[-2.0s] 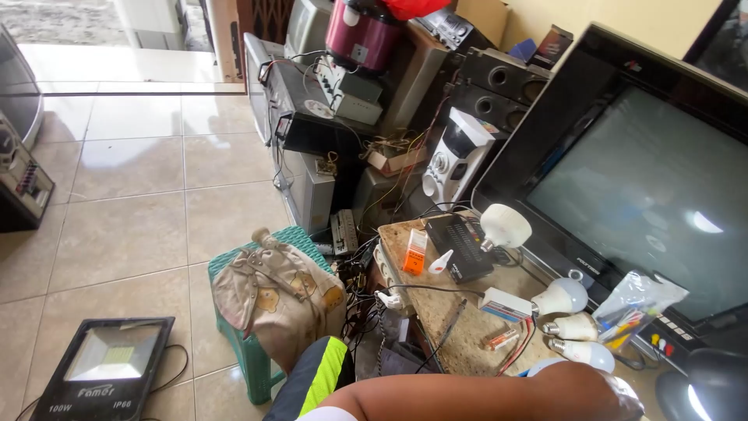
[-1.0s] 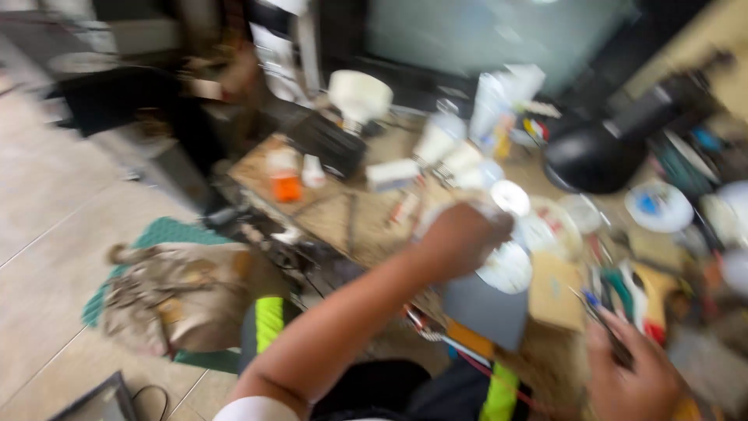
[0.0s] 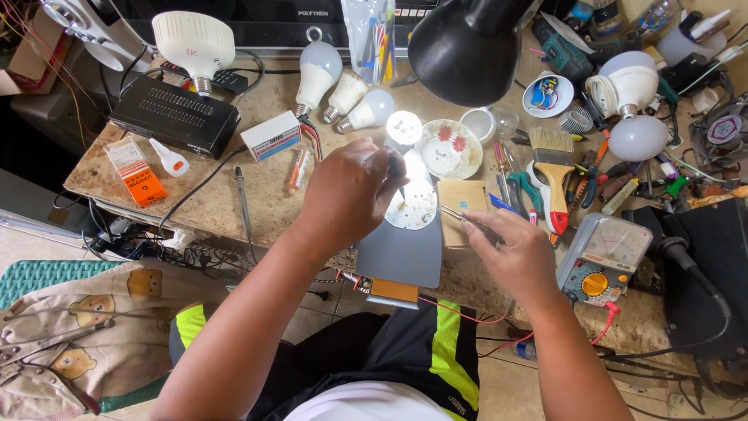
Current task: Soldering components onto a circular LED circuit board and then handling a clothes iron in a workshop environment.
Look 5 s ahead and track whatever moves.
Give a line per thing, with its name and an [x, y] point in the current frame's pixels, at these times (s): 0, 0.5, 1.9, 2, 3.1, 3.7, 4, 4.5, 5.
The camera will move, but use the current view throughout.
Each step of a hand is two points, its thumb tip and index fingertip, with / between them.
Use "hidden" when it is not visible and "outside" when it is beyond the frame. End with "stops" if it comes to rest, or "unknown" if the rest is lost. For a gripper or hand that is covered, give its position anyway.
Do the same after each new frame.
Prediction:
curved-tip metal tweezers: [471, 225] [467, 224] [489, 211] [492, 210] [469, 213] [469, 210] [487, 206] [496, 211] [501, 205]
right hand: [468, 227]/[465, 220] [462, 223]/[457, 217] [485, 212]/[485, 205] [487, 212]/[486, 204] [463, 213]/[460, 209] [465, 209]/[461, 204] [485, 207]/[479, 201] [496, 216]/[491, 206] [503, 205]/[496, 202]

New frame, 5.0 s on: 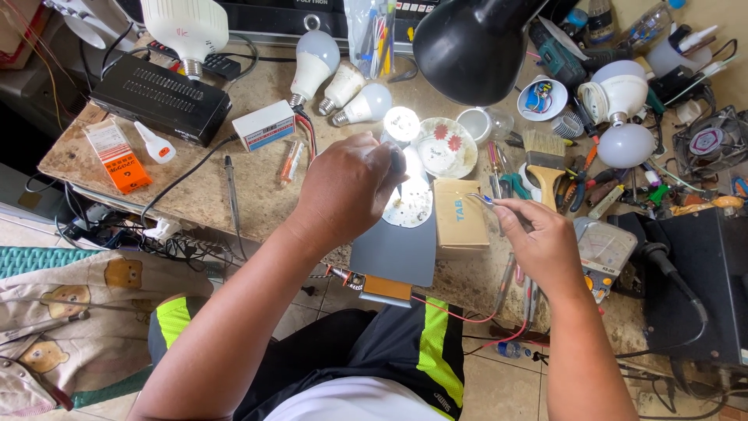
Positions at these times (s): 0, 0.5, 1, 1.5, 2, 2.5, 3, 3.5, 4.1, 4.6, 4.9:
curved-tip metal tweezers: [499, 207] [466, 201] [467, 187] [466, 185] [465, 184] [483, 190] [487, 194] [423, 219] [421, 207] stops
right hand: [501, 207]/[494, 203] [463, 203]/[461, 197] [467, 189]/[461, 185] [463, 187]/[457, 182] [462, 187]/[455, 182] [488, 190]/[482, 186] [492, 194]/[488, 188] [424, 227]/[423, 221] [423, 210]/[420, 201] [417, 205]/[415, 199] [419, 205]/[420, 199]

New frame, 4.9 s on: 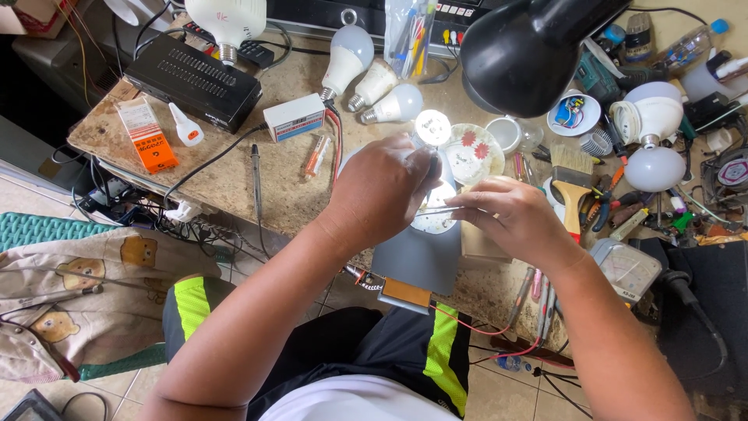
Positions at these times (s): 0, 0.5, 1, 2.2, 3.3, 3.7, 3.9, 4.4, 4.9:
curved-tip metal tweezers: [449, 209] [448, 204] [448, 206] [519, 233] [521, 231] [524, 228] [524, 227] [523, 226] [533, 227]
straight metal tweezers: hidden hidden hidden [437, 186] [483, 220] [485, 220] [486, 218] stops
left hand: [431, 175]/[428, 166] [430, 175]/[427, 166] [430, 174]/[427, 168] [437, 179]/[435, 172] [484, 220]/[485, 216] [485, 221]/[485, 217] [487, 218]/[487, 214] stops
right hand: [447, 212]/[448, 205] [446, 209]/[446, 202] [452, 209]/[449, 203] [518, 237]/[518, 225] [521, 236]/[518, 223] [528, 233]/[525, 222] [528, 231]/[524, 220] [529, 231]/[525, 221] [537, 233]/[534, 222]

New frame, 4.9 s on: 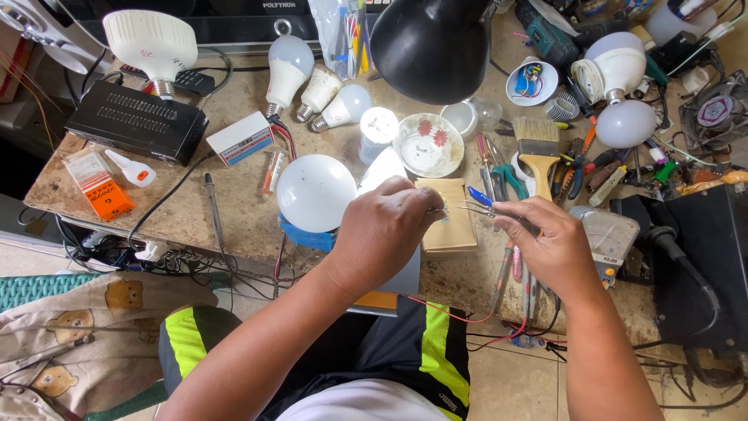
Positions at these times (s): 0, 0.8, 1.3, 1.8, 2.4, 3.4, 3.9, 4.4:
curved-tip metal tweezers: [491, 212] [441, 243] [432, 246] [452, 239] [416, 250] [453, 244] [462, 247] [462, 246]
straight metal tweezers: [436, 209] [360, 191] [371, 174] [372, 205] [373, 199] [372, 200] [389, 196] [424, 204]
left hand: [436, 210]/[436, 204] [357, 192]/[351, 187] [371, 175]/[366, 169] [377, 203]/[369, 202] [376, 195]/[371, 204] [373, 195]/[370, 202] [397, 197]/[387, 199] [434, 203]/[427, 208]
right hand: [496, 217]/[491, 206] [451, 251]/[446, 242] [444, 251]/[439, 244] [452, 256]/[455, 240] [415, 262]/[422, 249] [451, 255]/[461, 242] [458, 257]/[468, 245] [460, 257]/[467, 243]

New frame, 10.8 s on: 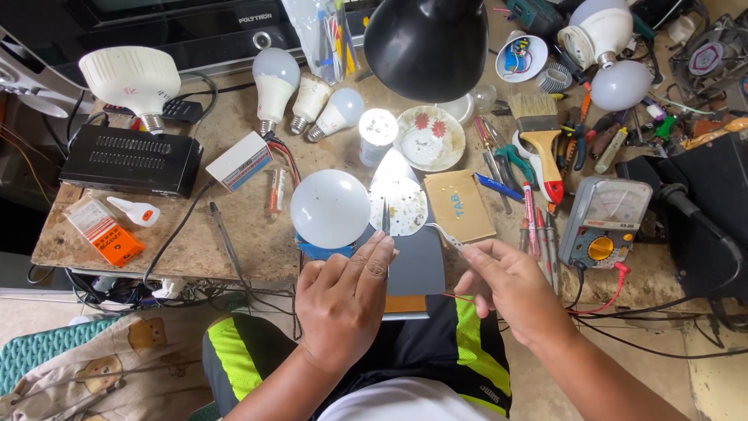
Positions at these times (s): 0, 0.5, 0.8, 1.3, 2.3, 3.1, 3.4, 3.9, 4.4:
round white LED circuit board: [399, 207] [399, 207] [399, 207] [399, 207] [399, 207] [399, 207] [393, 211] [413, 203] [561, 121]
curved-tip metal tweezers: [457, 244] [459, 237] [457, 248] [454, 245] [446, 237] [437, 248] [436, 247] [471, 244] [591, 172]
straight metal tweezers: [386, 222] [384, 223] [381, 214] [382, 214] [383, 217] [385, 208] [384, 211] [224, 244] [258, 246]
left hand: [386, 257]/[391, 241] [381, 254]/[385, 237] [381, 245]/[386, 229] [379, 240]/[385, 228] [382, 239]/[381, 227] [373, 236]/[389, 214] [377, 236]/[387, 218] [214, 269]/[202, 268] [250, 263]/[248, 265]
right hand: [468, 252]/[459, 263] [471, 247]/[462, 256] [469, 259]/[461, 269] [464, 257]/[454, 266] [456, 251]/[449, 257] [449, 259]/[439, 271] [448, 258]/[440, 269] [486, 259]/[478, 263] [597, 189]/[591, 195]

